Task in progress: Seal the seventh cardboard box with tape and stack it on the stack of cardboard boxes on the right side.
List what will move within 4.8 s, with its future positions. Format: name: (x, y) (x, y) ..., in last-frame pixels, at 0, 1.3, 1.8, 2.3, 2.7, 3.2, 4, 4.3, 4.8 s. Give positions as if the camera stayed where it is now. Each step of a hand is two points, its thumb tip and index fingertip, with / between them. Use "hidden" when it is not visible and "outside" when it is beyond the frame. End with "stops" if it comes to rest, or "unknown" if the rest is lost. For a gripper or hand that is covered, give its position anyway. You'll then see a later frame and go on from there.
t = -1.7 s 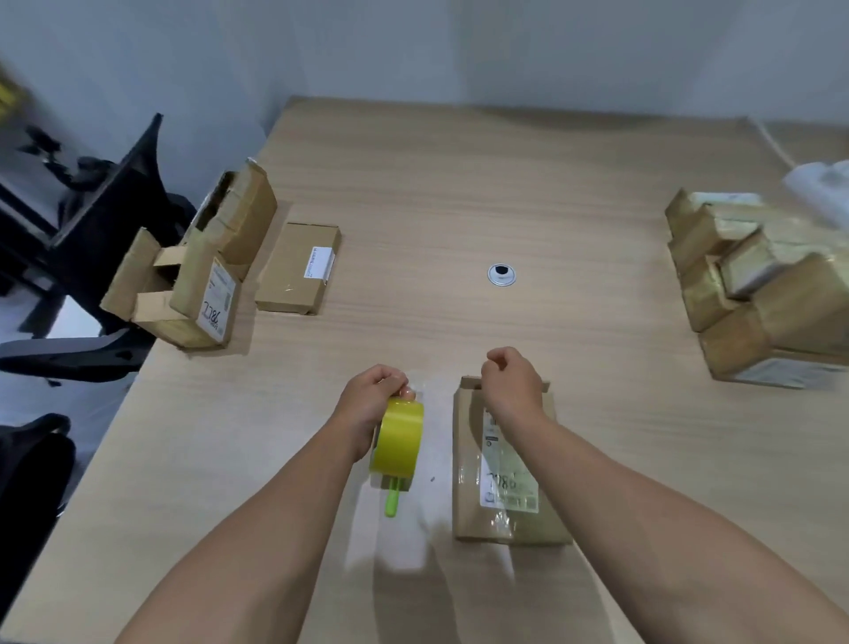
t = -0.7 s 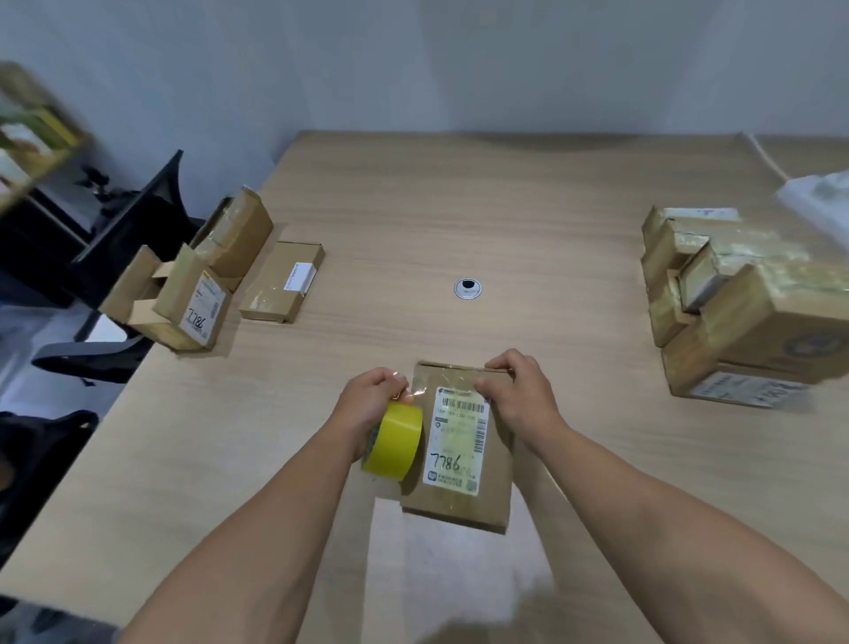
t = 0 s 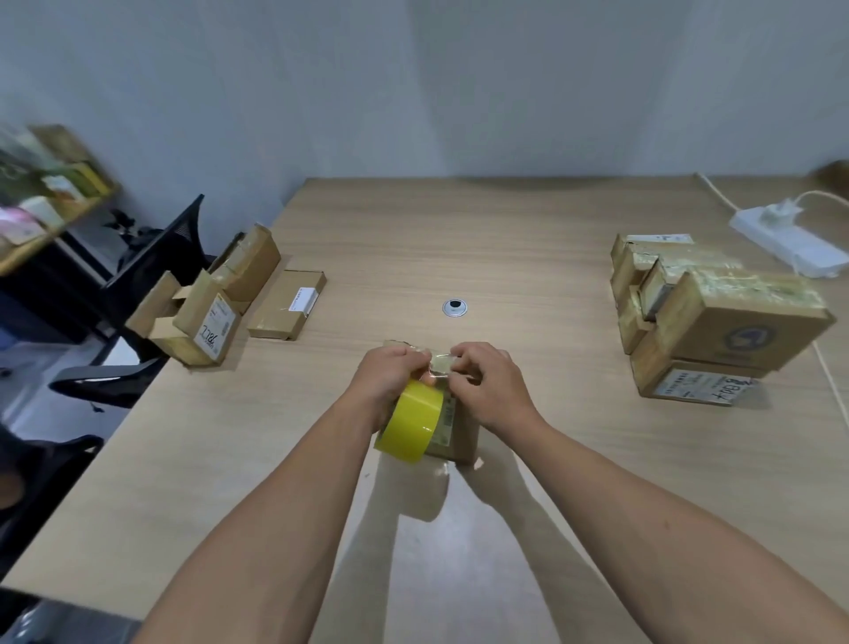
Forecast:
flat cardboard box with shipping label: (454, 418) (439, 403) (432, 407) (424, 404) (439, 392) (462, 384) (452, 441) stops
yellow tape roll: (410, 421) (418, 439) (412, 445) (415, 450) (422, 416) (445, 383) (441, 428) (440, 429) (421, 427)
left hand: (429, 359)/(427, 369) (435, 403)/(412, 358) (425, 414)/(411, 401) (431, 408)/(430, 412) (436, 394)/(424, 371) (443, 379)/(437, 398) (463, 421)/(429, 426) (446, 415)/(432, 432) (440, 411)/(409, 429)
right hand: (455, 377)/(455, 374) (449, 355)/(427, 339) (415, 361)/(420, 348) (410, 364)/(425, 368) (428, 353)/(448, 336) (474, 332)/(489, 329) (501, 409)/(483, 429) (504, 418)/(494, 433) (506, 417)/(497, 434)

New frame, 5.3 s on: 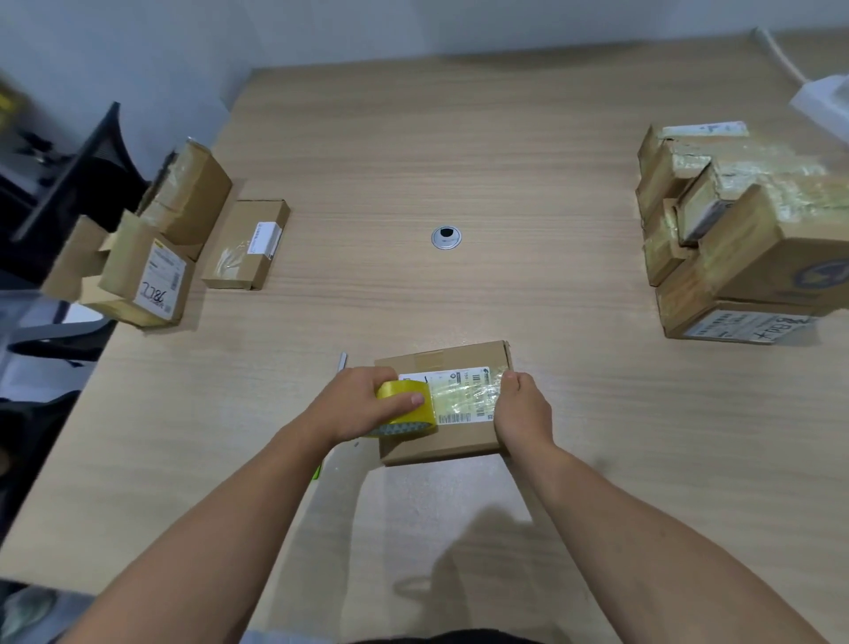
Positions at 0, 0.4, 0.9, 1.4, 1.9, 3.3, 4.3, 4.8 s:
flat cardboard box with shipping label: (443, 404) (442, 403) (446, 394) (447, 393) (451, 384) (445, 380) (434, 376) (452, 391)
yellow tape roll: (403, 408) (392, 408) (352, 394) (349, 401) (352, 399) (331, 376) (377, 330) (419, 335)
left hand: (423, 394)/(391, 407) (405, 392)/(368, 409) (392, 375)/(350, 385) (392, 372)/(363, 384) (379, 369)/(359, 380) (334, 342)/(334, 359) (423, 290)/(400, 294) (470, 288)/(447, 298)
right hand: (514, 370)/(501, 383) (511, 370)/(500, 385) (516, 368)/(505, 382) (519, 369)/(509, 379) (516, 352)/(520, 382) (515, 364)/(487, 390) (430, 319)/(452, 284) (454, 294)/(438, 274)

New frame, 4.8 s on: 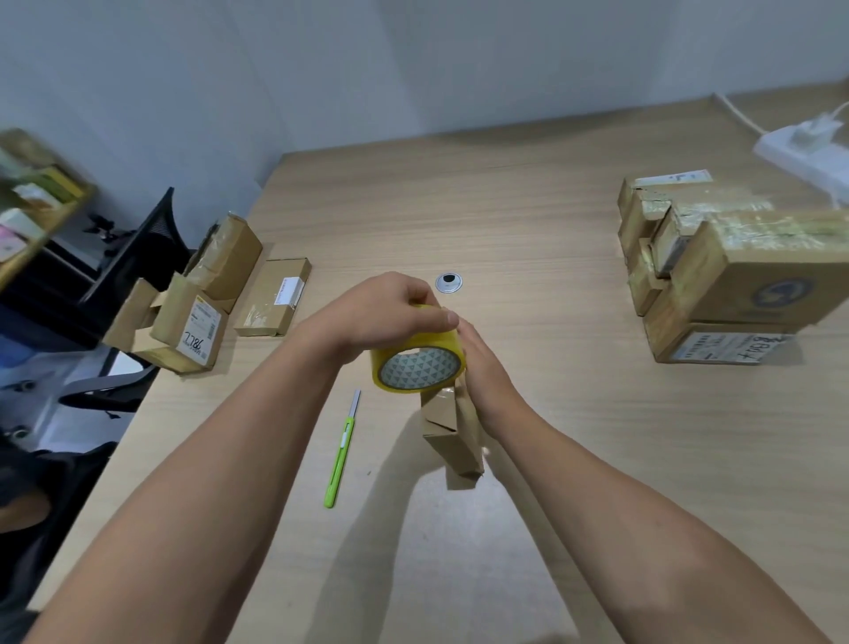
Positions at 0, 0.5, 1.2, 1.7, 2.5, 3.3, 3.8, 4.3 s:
flat cardboard box with shipping label: (452, 412) (448, 414) (454, 396) (489, 402) (501, 404) (463, 429) (458, 432) (457, 432)
yellow tape roll: (417, 356) (405, 358) (389, 391) (440, 384) (471, 373) (492, 409) (432, 410) (422, 413)
left hand: (457, 315)/(439, 325) (450, 320)/(428, 326) (424, 363)/(408, 365) (468, 347)/(463, 347) (479, 349)/(466, 364) (504, 391)/(485, 404) (463, 396)/(432, 394) (429, 391)/(410, 412)
right hand: (449, 325)/(436, 310) (439, 329)/(420, 328) (460, 332)/(445, 323) (467, 336)/(480, 332) (510, 333)/(511, 352) (530, 398)/(518, 423) (524, 400)/(513, 423) (525, 397)/(514, 414)

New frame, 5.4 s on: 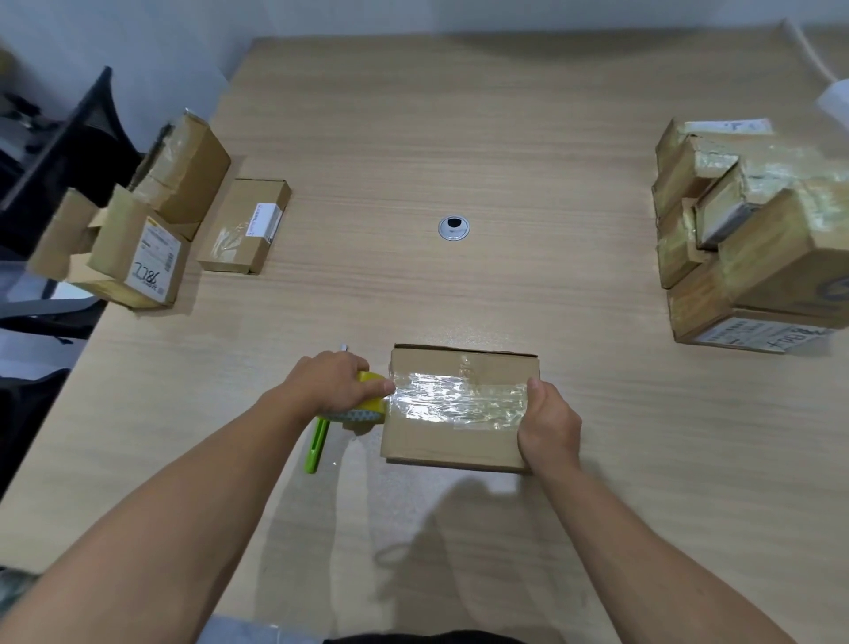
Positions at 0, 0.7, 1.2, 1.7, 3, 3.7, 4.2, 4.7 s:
flat cardboard box with shipping label: (460, 408) (498, 400) (495, 403) (499, 422) (492, 421) (501, 421) (516, 429) (526, 431)
yellow tape roll: (356, 400) (395, 395) (393, 391) (397, 369) (397, 369) (420, 367) (426, 373) (425, 371)
green utility knife: (318, 438) (318, 438) (324, 424) (329, 411) (343, 347) (369, 370) (365, 379) (372, 381)
left hand: (394, 378)/(361, 374) (415, 384)/(409, 363) (400, 357)/(400, 355) (335, 401)/(329, 387) (383, 331)/(389, 332) (418, 349)/(425, 355) (413, 358)/(402, 357) (413, 362)/(405, 363)
right hand: (540, 380)/(531, 410) (579, 379)/(566, 393) (434, 388)/(449, 324) (442, 400)/(468, 354) (454, 385)/(460, 347) (463, 382)/(474, 342) (472, 390)/(488, 356) (479, 392)/(497, 359)

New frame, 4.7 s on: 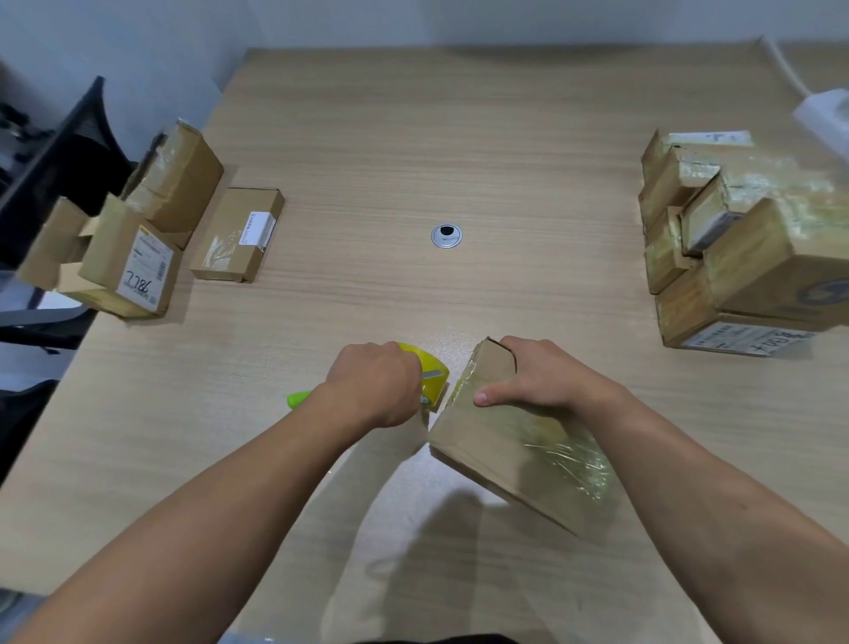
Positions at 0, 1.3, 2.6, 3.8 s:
flat cardboard box with shipping label: (520, 436) (511, 435) (520, 431) (470, 437)
yellow tape roll: (421, 377) (411, 376) (406, 403) (384, 395)
green utility knife: (367, 388) (324, 427) hidden (306, 434)
left hand: (408, 369)/(400, 370) (344, 388)/(333, 391) (438, 383)/(441, 390) (395, 373)/(401, 378)
right hand: (474, 398)/(490, 365) (465, 402)/(486, 367) (466, 404)/(486, 365) (426, 393)/(470, 371)

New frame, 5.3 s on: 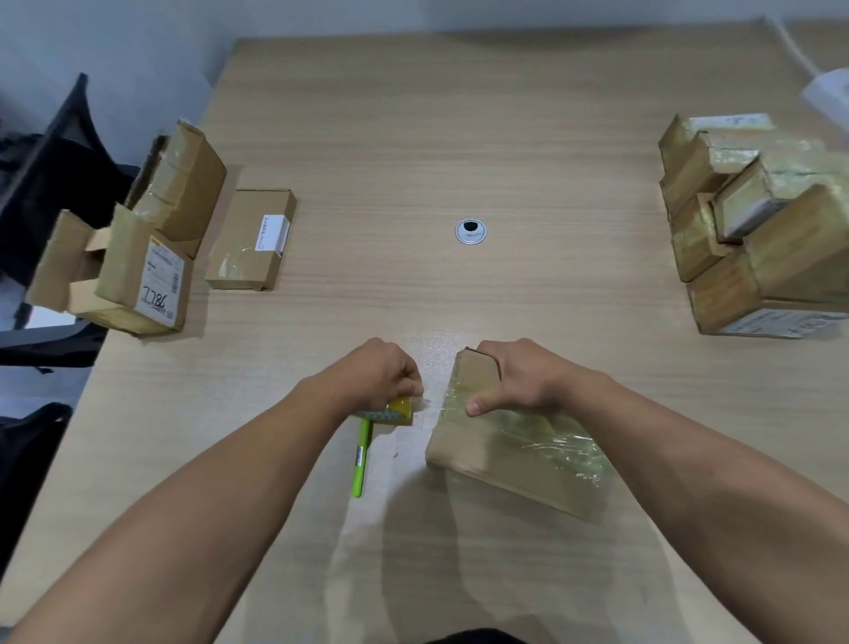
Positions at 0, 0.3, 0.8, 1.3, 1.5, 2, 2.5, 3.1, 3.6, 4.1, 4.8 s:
flat cardboard box with shipping label: (517, 434) (521, 434) (518, 429) (534, 432) (528, 425) stops
yellow tape roll: (386, 406) (388, 403) (380, 405) (390, 362) (405, 364) (433, 390) (429, 401) (439, 403) (429, 395) (406, 402) (375, 395)
left hand: (419, 383)/(418, 382) (420, 379)/(418, 379) (421, 376)/(420, 378) (396, 323)/(408, 331) (383, 342)/(412, 331) (416, 372)/(430, 346) (410, 367)/(417, 369) (415, 373)/(416, 373) (403, 358)/(401, 366) (365, 359)/(370, 374) (340, 342)/(344, 354)
right hand: (464, 410)/(475, 374) (469, 406)/(481, 378) (467, 404)/(478, 374) (479, 404)/(488, 350) (469, 384)/(473, 316) (454, 364)/(432, 343) (441, 376)/(431, 378) (446, 379)/(440, 383) (445, 363)/(428, 364) (421, 373)/(419, 386) (386, 366)/(389, 391)

